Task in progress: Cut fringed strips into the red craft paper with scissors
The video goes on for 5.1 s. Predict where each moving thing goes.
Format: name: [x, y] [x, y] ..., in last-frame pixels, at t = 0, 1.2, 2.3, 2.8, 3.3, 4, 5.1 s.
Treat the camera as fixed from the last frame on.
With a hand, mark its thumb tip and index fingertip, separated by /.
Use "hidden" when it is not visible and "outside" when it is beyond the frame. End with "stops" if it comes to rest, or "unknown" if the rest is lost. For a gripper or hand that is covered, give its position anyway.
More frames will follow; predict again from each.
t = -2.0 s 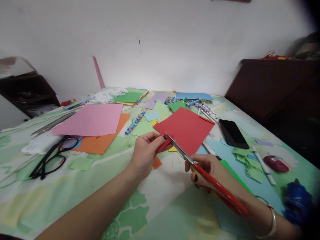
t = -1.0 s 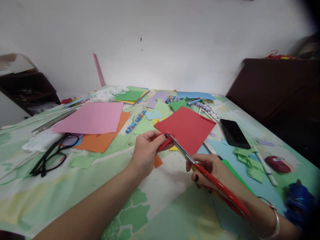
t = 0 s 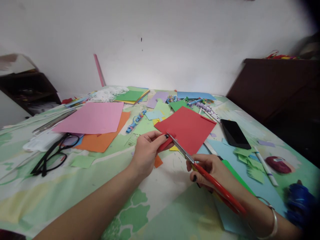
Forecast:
right hand: [185, 179]/[192, 174] [188, 177]/[191, 173] [190, 175]/[190, 173] [188, 175]/[190, 173] [188, 175]/[190, 174] [190, 176]/[189, 173] [190, 175]/[190, 174]

